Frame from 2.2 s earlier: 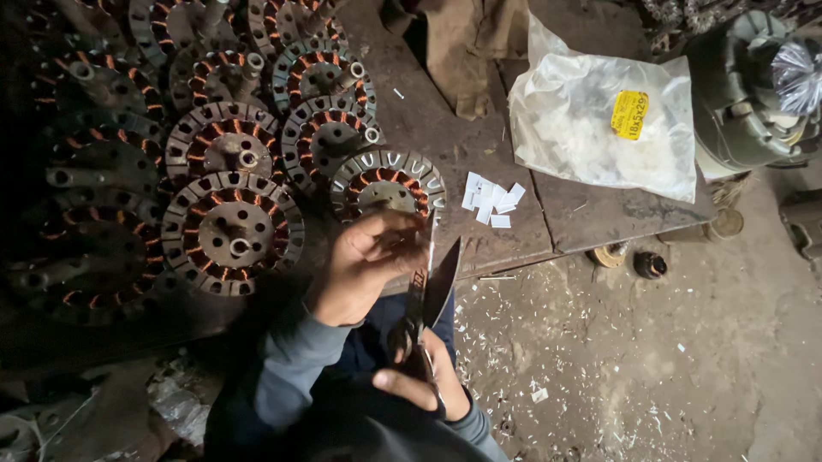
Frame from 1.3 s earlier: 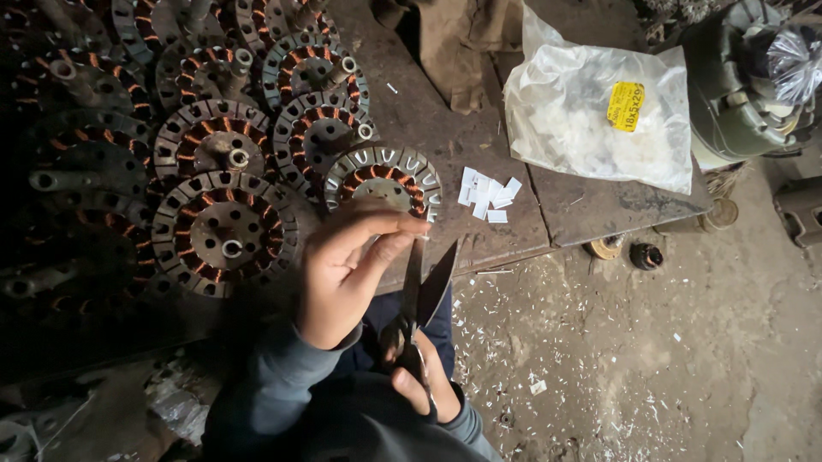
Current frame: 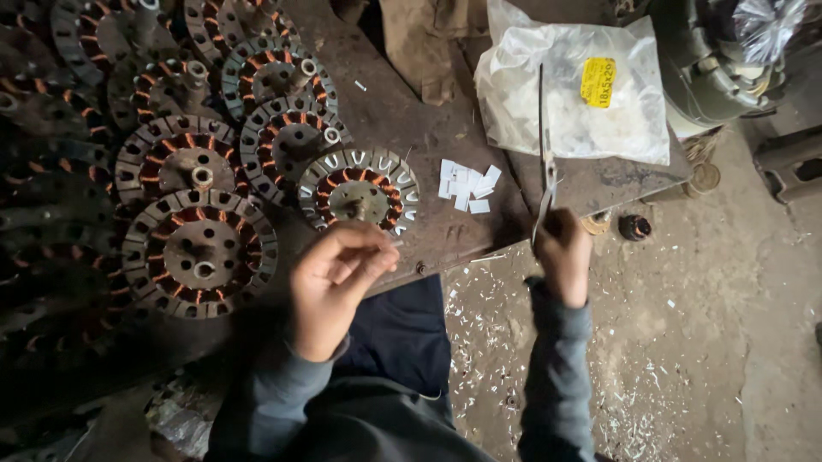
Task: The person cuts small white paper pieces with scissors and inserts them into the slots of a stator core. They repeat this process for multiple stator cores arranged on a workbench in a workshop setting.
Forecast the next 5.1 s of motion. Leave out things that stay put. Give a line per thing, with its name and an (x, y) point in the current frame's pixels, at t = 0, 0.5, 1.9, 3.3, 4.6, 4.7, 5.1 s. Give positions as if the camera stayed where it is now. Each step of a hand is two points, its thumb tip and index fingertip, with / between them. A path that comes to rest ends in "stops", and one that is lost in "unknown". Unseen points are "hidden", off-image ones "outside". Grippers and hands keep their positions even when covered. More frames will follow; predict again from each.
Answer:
large metal scissors: (548, 173) (524, 163) (534, 175) (457, 313) (570, 168) (563, 162) (561, 159)
small white paper piece: (393, 249) (416, 249) (455, 269) (454, 255) (483, 271) (480, 273) (459, 273)
left hand: (387, 259)/(384, 244) (407, 264)/(409, 247) (452, 277)/(453, 270) (451, 263)/(449, 247) (479, 276)/(478, 264) (472, 278)/(473, 268) (441, 279)/(444, 265)
right hand: (535, 224)/(539, 226) (462, 259)/(465, 242) (534, 234)/(550, 211) (423, 335)/(440, 334) (573, 201)/(585, 194) (559, 199)/(569, 195) (467, 284)/(468, 274)

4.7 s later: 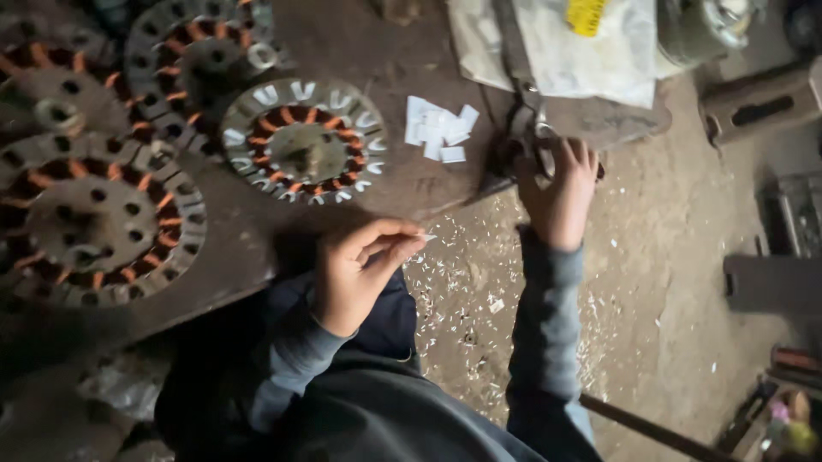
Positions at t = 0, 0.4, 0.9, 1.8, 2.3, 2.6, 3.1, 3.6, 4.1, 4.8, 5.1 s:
large metal scissors: (529, 100) (528, 97) (528, 97) (528, 97) (528, 97) (528, 97) (528, 97) (528, 97) (528, 97) (509, 80) (528, 56)
stator core with white paper-lined slots: (304, 142) (304, 142) (304, 142) (360, 138) (390, 176) (398, 183) (388, 179) (397, 209) (396, 215) (394, 186) (387, 180)
plastic bag with yellow label: (563, 41) (563, 41) (563, 41) (563, 41) (563, 41) (563, 41) (563, 41) (563, 41) (563, 41) (578, 14) (556, 9)
small white paper piece: (426, 237) (401, 240) (351, 246) (379, 120) (411, 176) (425, 187) (413, 189) (418, 217) (420, 223) hidden hidden
left hand: (417, 243)/(418, 232) (378, 249)/(381, 233) (356, 256)/(335, 256) (336, 144)/(304, 77) (354, 205)/(372, 154) (361, 207)/(375, 159) (396, 196)/(388, 151) (406, 228)/(404, 191) (401, 242)/(411, 200) (396, 216)/(410, 178) (388, 204)/(398, 169)
right hand: (520, 146)/(533, 141) (411, 251)/(413, 239) (359, 256)/(358, 238) (383, 135)/(396, 131) (417, 182)/(426, 173) (427, 214)/(464, 171) (419, 201)/(437, 163) (420, 225)/(447, 204) (414, 240)/(443, 223) (474, 48)/outside (489, 23)/outside

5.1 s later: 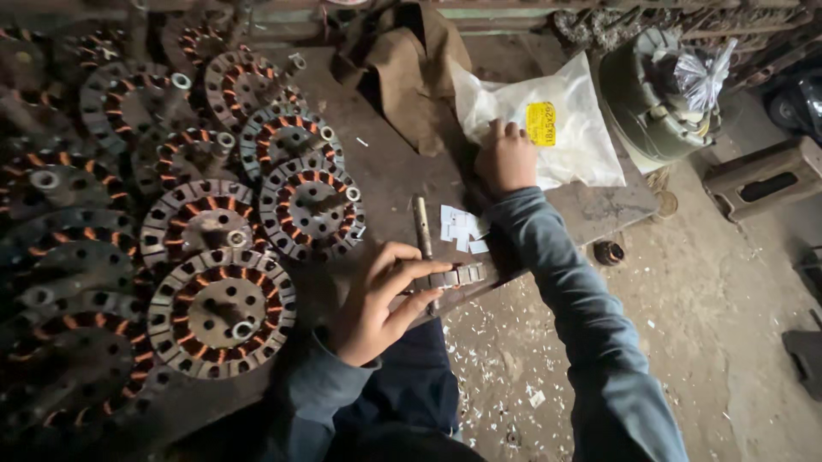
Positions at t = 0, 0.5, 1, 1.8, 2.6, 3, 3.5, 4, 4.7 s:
large metal scissors: (524, 163) (542, 132) (466, 116) (345, 91) stops
stator core with white paper-lined slots: (434, 276) (423, 282) (425, 265) (455, 263) (587, 35) (579, 45) (548, 34) (511, 38) (511, 38)
copper-wound stator core with shaft: (312, 208) (312, 208) (312, 208) (312, 208) (312, 208) (312, 208) (312, 208) (312, 208) (408, 324)
plastic bag with yellow label: (539, 128) (579, 24) (519, 42) (432, 69) stops
left hand: (437, 294)/(442, 266) (439, 302)/(445, 273) (429, 291)/(437, 263) (458, 305)/(449, 272) (451, 275)/(446, 241) (442, 293)/(435, 264) (451, 295)/(439, 269) (423, 296)/(425, 278) (420, 355)/(408, 324)
right hand: (489, 144)/(497, 125) (606, 2)/(599, 5) unknown

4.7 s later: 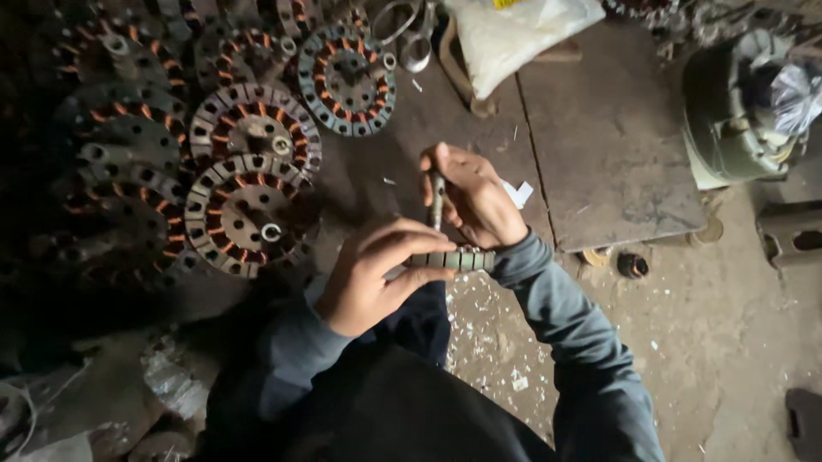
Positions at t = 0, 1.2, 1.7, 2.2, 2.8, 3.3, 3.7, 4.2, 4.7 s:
large metal scissors: (414, 18) (414, 18) (413, 31) (572, 151) (556, 283) (506, 308) (510, 297) (510, 324) (518, 328)
copper-wound stator core with shaft: (437, 257) (431, 215) (421, 202) (431, 195) stops
small white paper piece: (531, 224) (531, 224) (531, 224) (531, 224) (527, 239) (524, 252) (528, 263) (525, 275) (522, 287)
left hand: (450, 277)/(450, 245) (455, 183)/(444, 171) (425, 196)/(416, 158) (480, 250)/(493, 233) (534, 266)/(545, 246) (523, 259)/(533, 245) (520, 268)/(524, 257) (523, 290)/(522, 279) (538, 296)/(539, 283)
right hand: (446, 147)/(425, 167) (476, 187)/(471, 190) (404, 23)/(426, 36) (577, 161)/(593, 153) (577, 335)/(555, 313) (487, 345)/(487, 327) (477, 328)/(494, 320) (484, 347)/(489, 359) (474, 356)/(485, 357)

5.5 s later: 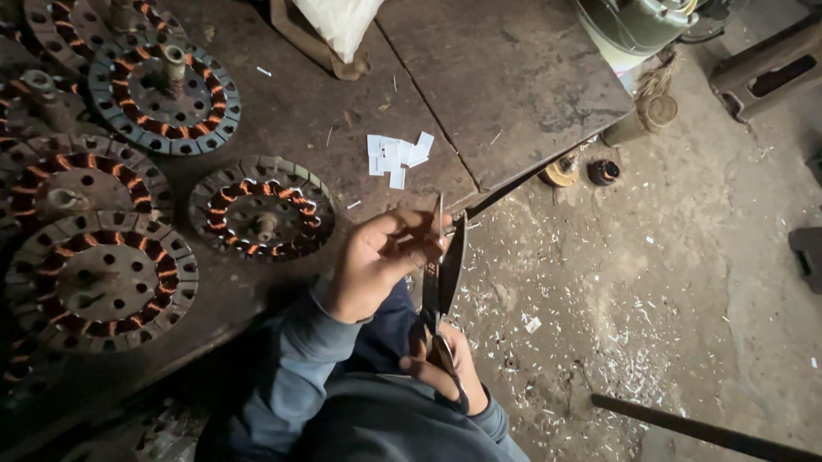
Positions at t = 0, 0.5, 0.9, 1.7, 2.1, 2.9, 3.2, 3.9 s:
large metal scissors: (434, 308) (452, 282) (471, 125) (446, 131) stops
copper-wound stator core with shaft: (261, 210) (261, 210) (261, 210) (261, 210) (261, 210) (270, 220) (291, 261) (307, 266)
small white paper piece: (441, 239) (409, 225) (381, 260) (323, 282) (274, 302) hidden hidden hidden
left hand: (430, 251)/(435, 226) (404, 231)/(396, 219) (375, 267)/(372, 245) (316, 302)/(310, 306) (274, 291)/(256, 298) (247, 240)/(228, 212) (271, 280)/(256, 252) (281, 284)/(268, 262)
right hand: (405, 366)/(423, 358) (429, 317)/(445, 327) (467, 179)/(482, 166) (339, 289)/(331, 283) (279, 318)/(270, 295) (271, 236)/(278, 226) (312, 273)/(315, 254) (325, 269)/(339, 263)

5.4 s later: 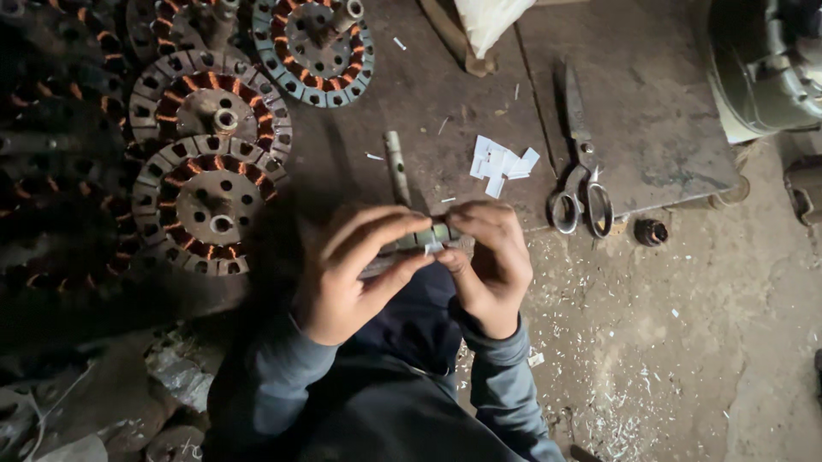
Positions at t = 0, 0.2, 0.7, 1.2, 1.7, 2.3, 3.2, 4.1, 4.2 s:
large metal scissors: (583, 151) (583, 151) (583, 151) (583, 151) (583, 151) (583, 151) (589, 150) (494, 279) (477, 280)
copper-wound stator core with shaft: (414, 244) (414, 249) (418, 265) (422, 272) (425, 271) (427, 178) (359, 163) (342, 162) (342, 162)
small white paper piece: (433, 246) (439, 250) (446, 269) (449, 281) (449, 286) (436, 154) (391, 131) stops
small white paper piece: (495, 186) (495, 186) (495, 186) (495, 186) (495, 186) (495, 186) (495, 186) (491, 221) (480, 237)
left hand: (424, 252)/(420, 216) (422, 259)/(421, 228) (429, 284)/(425, 250) (425, 286)/(425, 256) (428, 296)/(422, 257) (425, 163)/(417, 131) (369, 152)/(362, 99) (479, 227)/(488, 214) (473, 230)/(478, 216)
right hand: (435, 250)/(455, 220) (436, 252)/(457, 232) (437, 273)/(454, 250) (439, 281)/(456, 259) (440, 276)/(453, 263) (492, 185)/(515, 152) (573, 210)/(598, 190) (473, 321)/(465, 311) (462, 330)/(455, 301)

